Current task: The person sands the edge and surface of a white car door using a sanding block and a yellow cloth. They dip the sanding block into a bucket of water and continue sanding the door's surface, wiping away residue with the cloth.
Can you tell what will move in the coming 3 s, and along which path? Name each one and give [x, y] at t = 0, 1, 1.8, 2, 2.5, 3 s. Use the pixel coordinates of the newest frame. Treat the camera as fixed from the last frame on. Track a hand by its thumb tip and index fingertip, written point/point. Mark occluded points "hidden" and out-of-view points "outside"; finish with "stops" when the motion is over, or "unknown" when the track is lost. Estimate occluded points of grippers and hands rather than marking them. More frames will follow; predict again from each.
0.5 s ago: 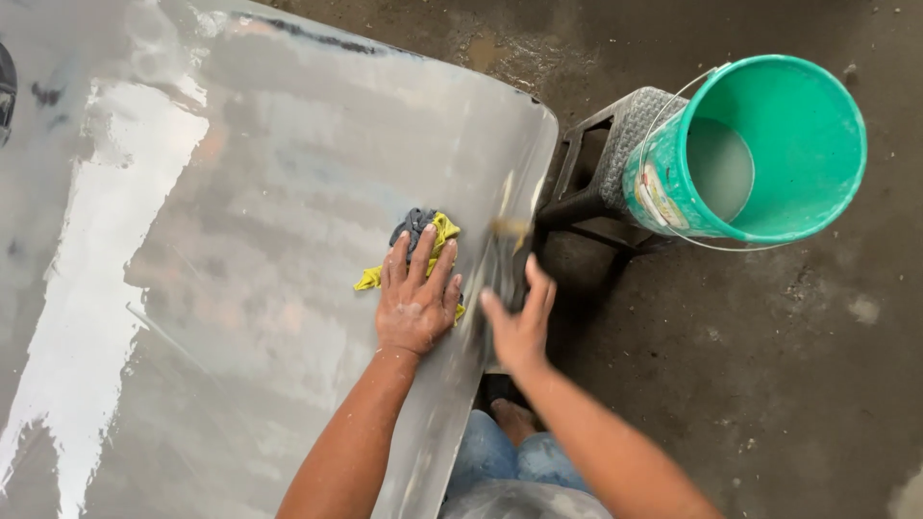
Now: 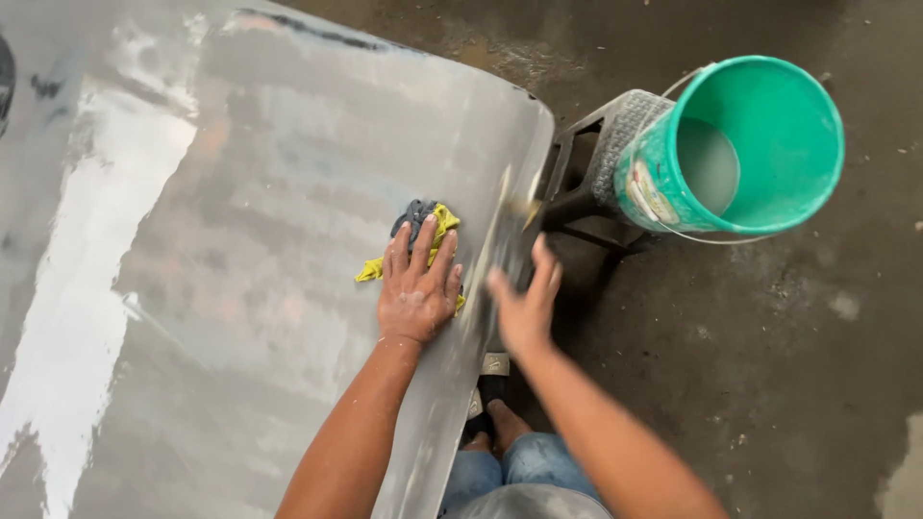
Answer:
yellow and grey cloth: [420, 245] [423, 242] [425, 242] [465, 165] [514, 192] [451, 399]
sanding block wrapped in dark sandpaper: [512, 259] [525, 213] [546, 139] [535, 234] [582, 285] [563, 376]
left hand: [456, 266]/[452, 233] [458, 265]/[456, 232] [457, 258]/[447, 215] [499, 195]/[492, 146] [534, 231]/[546, 189] [469, 439]/[479, 402]
right hand: [493, 275]/[541, 239] [501, 225]/[554, 187] [530, 141]/[581, 103] [519, 233]/[566, 204] [576, 273]/[609, 254] [558, 368]/[584, 337]

